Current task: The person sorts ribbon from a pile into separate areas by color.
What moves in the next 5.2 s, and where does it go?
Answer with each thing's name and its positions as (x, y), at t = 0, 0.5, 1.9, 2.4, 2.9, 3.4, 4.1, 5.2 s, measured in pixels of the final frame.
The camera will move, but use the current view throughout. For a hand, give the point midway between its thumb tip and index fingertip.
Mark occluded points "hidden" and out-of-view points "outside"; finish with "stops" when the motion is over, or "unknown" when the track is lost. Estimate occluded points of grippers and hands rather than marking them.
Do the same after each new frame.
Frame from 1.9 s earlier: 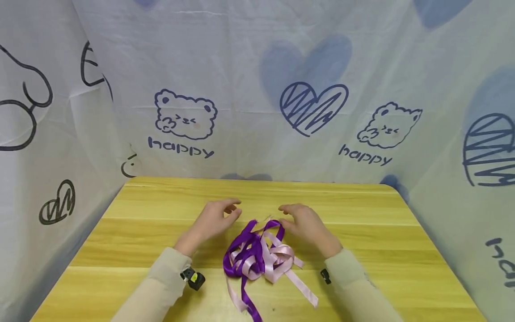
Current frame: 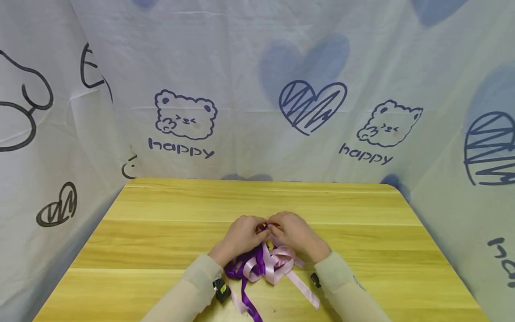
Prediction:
long purple satin ribbon: (265, 226) (266, 224) (263, 211) (266, 208) (263, 209) (263, 209) (260, 202) (256, 203)
left hand: (266, 227) (260, 223) (240, 213) (253, 211) (244, 211) (245, 210) (232, 199) (210, 201)
right hand: (266, 221) (268, 222) (285, 209) (284, 206) (286, 206) (286, 206) (290, 205) (306, 207)

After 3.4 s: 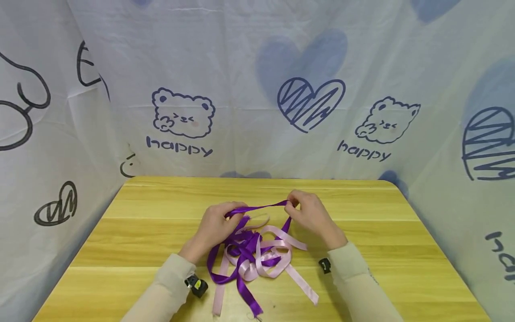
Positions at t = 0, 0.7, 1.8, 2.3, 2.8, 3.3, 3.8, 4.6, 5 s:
long purple satin ribbon: (262, 207) (259, 200) (255, 202) (249, 188) (251, 186) (249, 190) (249, 189) (252, 187) (252, 185)
left hand: (244, 208) (231, 198) (209, 199) (197, 184) (189, 182) (180, 183) (179, 182) (179, 179) (182, 177)
right hand: (285, 204) (289, 203) (305, 204) (312, 195) (323, 193) (328, 198) (329, 195) (329, 194) (328, 191)

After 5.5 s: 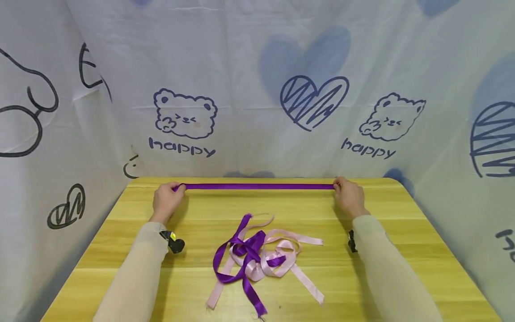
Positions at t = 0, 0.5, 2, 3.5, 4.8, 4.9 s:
left hand: (186, 185) (187, 188) (184, 193) (196, 191) (234, 228) (234, 230)
right hand: (329, 184) (330, 188) (332, 191) (295, 189) (248, 217) (246, 219)

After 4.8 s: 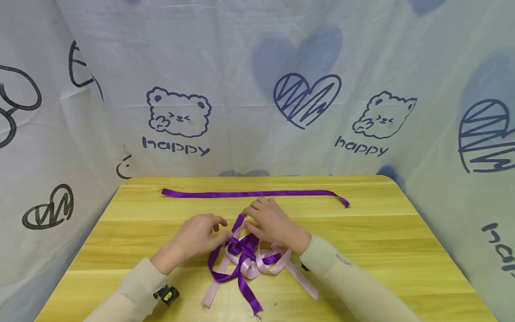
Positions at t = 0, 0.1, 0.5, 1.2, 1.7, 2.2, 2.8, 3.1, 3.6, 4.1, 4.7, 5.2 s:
short purple satin ribbon: (224, 243) (224, 243) (229, 240) (232, 237) (231, 230) (234, 220) (229, 217) (228, 215) (227, 213) (231, 202) (230, 197) (236, 194)
left hand: (229, 227) (229, 229) (228, 236) (229, 239) (233, 232) (230, 222) (225, 220) (222, 218) (219, 216) (217, 206) (201, 202) (192, 199)
right hand: (243, 216) (242, 218) (238, 227) (234, 236) (235, 227) (240, 216) (245, 212) (249, 208) (251, 206) (261, 198) (274, 195) (285, 191)

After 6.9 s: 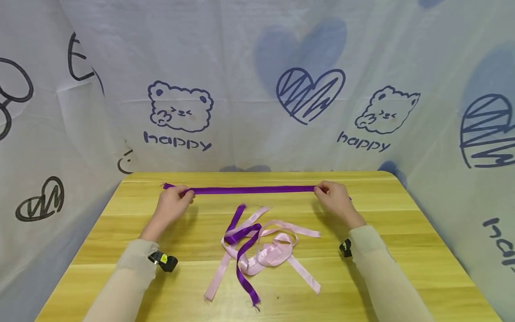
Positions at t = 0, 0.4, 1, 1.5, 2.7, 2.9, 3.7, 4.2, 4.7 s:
left hand: (195, 192) (199, 195) (201, 196) (202, 191) (201, 195) (201, 195) (196, 186) (212, 191) (231, 206)
right hand: (311, 189) (311, 191) (309, 192) (308, 189) (309, 190) (310, 189) (312, 182) (292, 191) (275, 205)

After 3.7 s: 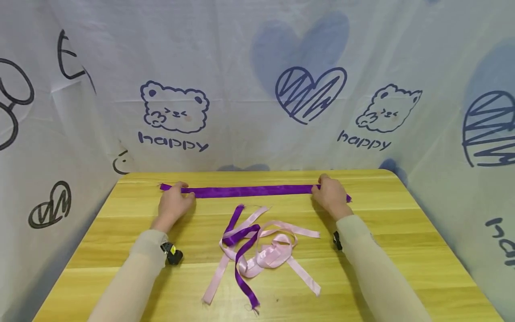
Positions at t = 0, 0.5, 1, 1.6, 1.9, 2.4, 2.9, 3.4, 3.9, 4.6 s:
purple satin ribbon: (255, 228) (255, 228) (255, 228) (255, 228) (252, 232) (250, 232) (249, 229) (250, 218) (251, 210) (254, 205)
left hand: (192, 187) (209, 194) (227, 209) (236, 223) (238, 227) (237, 237) (243, 231) (248, 223) (243, 216) (237, 222)
right hand: (312, 184) (290, 193) (272, 208) (259, 218) (256, 220) (254, 227) (254, 227) (252, 220) (255, 210) (264, 203)

